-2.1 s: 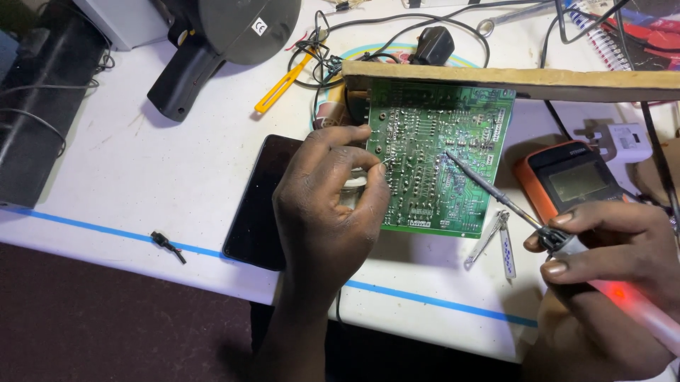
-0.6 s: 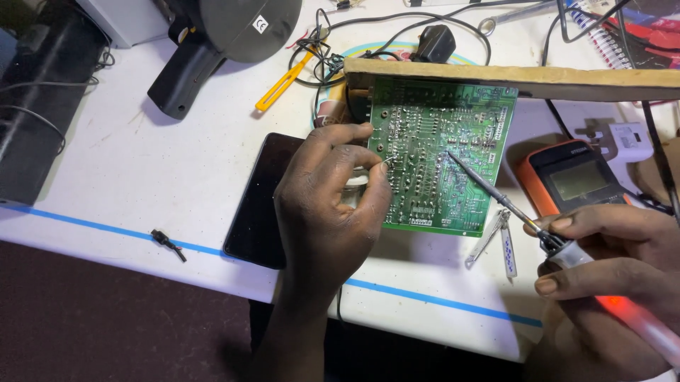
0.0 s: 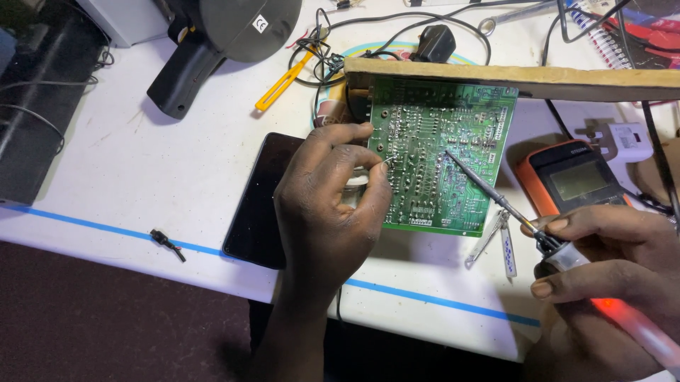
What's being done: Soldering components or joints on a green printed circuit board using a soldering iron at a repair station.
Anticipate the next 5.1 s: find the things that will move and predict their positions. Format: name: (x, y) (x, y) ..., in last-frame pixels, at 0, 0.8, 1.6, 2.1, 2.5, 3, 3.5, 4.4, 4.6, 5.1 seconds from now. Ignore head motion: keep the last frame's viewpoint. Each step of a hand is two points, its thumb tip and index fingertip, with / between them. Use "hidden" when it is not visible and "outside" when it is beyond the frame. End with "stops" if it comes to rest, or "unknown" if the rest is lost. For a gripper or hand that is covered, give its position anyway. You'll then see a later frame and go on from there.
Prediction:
soldering iron with red light: (561, 255) (554, 260) (556, 259) (555, 260) (555, 260) (565, 248) (562, 237) (570, 243) (560, 252) (561, 253)
right hand: (543, 270)/(547, 291) (549, 268)/(532, 298) (546, 263)/(536, 298) (565, 289)/(534, 287) (548, 268)/(531, 302) (555, 256)/(549, 302) (537, 252)/(560, 297) (551, 250)/(558, 292) (543, 256)/(545, 293) (554, 261)/(548, 293)

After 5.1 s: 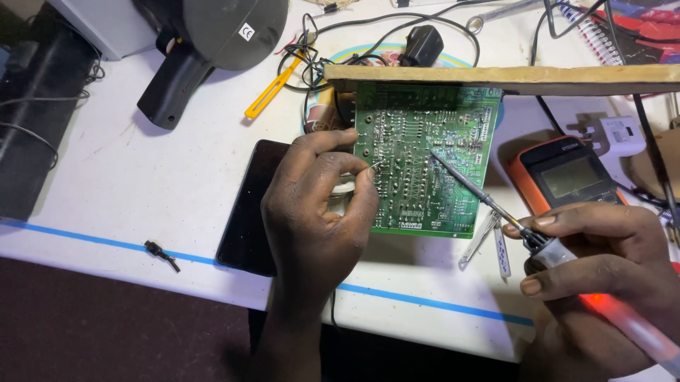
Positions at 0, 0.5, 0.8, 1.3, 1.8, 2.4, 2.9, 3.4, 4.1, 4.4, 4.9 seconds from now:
soldering iron with red light: (548, 251) (552, 253) (552, 251) (557, 251) (553, 249) (563, 245) (561, 240) (555, 238) (556, 240) (556, 240) (546, 238)
solder wire: (372, 167) (372, 168) (372, 167) (371, 167) (372, 166) (369, 161) (421, 155) (426, 153) (417, 151) (424, 154) (424, 154)
left hand: (362, 166)/(366, 173) (362, 167)/(366, 174) (360, 167)/(364, 175) (360, 169)/(364, 173) (360, 166)/(364, 173) (355, 164)/(363, 170) (399, 150)/(406, 177) (421, 147)/(417, 169) (398, 159)/(410, 155) (403, 154)/(415, 165) (409, 148)/(415, 167)
right hand: (542, 260)/(536, 293) (533, 254)/(541, 293) (557, 260)/(539, 291) (547, 267)/(552, 294) (535, 259)/(544, 290) (585, 264)/(550, 290) (547, 257)/(549, 277) (541, 261)/(544, 277) (543, 238)/(536, 281) (541, 254)/(541, 277) (540, 258)/(541, 274)

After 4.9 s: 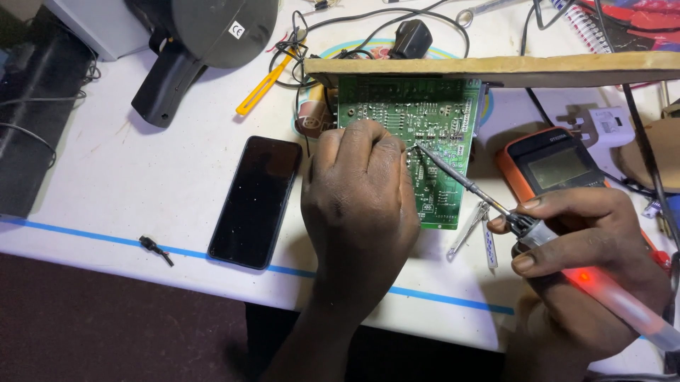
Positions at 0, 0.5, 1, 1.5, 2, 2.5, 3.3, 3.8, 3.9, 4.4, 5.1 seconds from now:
solder wire: (408, 150) (408, 150) (397, 145) (391, 148) stops
left hand: (393, 144)/(400, 163) (392, 144)/(399, 161) (379, 151)/(390, 153) (373, 153)/(381, 156) stops
right hand: (528, 253)/(528, 269) (521, 246)/(522, 278) (545, 252)/(531, 281) (539, 237)/(528, 281) (531, 238)/(526, 274) (530, 234)/(523, 277) (531, 238)/(530, 280) (529, 245)/(519, 266) (531, 240)/(527, 280) (532, 243)/(523, 268) (529, 237)/(524, 278)

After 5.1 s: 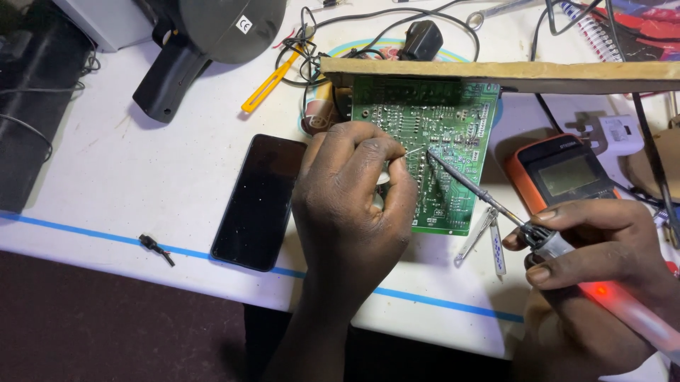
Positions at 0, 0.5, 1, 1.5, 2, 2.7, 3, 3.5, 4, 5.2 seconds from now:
soldering iron with red light: (549, 245) (554, 243) (554, 243) (551, 244) (556, 244) (567, 243) (569, 243) (566, 243) (581, 244) (590, 239)
solder wire: (408, 153) (410, 152) (409, 152) (410, 152) (409, 152) (411, 152) (410, 152) (413, 152) (439, 154) (460, 148)
left hand: (390, 157)/(400, 160) (391, 158)/(400, 161) (391, 158)/(400, 161) (393, 158)/(402, 161) (392, 156)/(402, 159) (392, 159)/(401, 158) (393, 158)/(402, 161) (395, 157)/(404, 160) (420, 156)/(429, 158) (445, 149)/(449, 165)
right hand: (544, 245)/(537, 286) (552, 251)/(544, 293) (550, 242)/(540, 287) (545, 243)/(536, 288) (550, 249)/(541, 288) (553, 250)/(551, 281) (547, 241)/(555, 281) (550, 263)/(556, 283) (593, 269)/(577, 284) (576, 254)/(583, 278)

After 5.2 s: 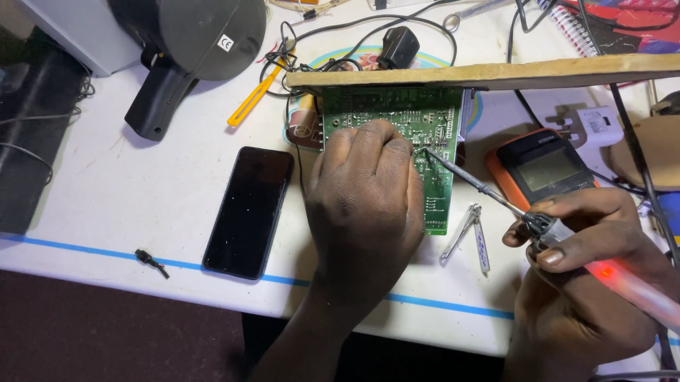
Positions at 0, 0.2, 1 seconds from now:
right hand: (541, 246)/(547, 270) (545, 253)/(552, 273) (524, 220)/(548, 275)

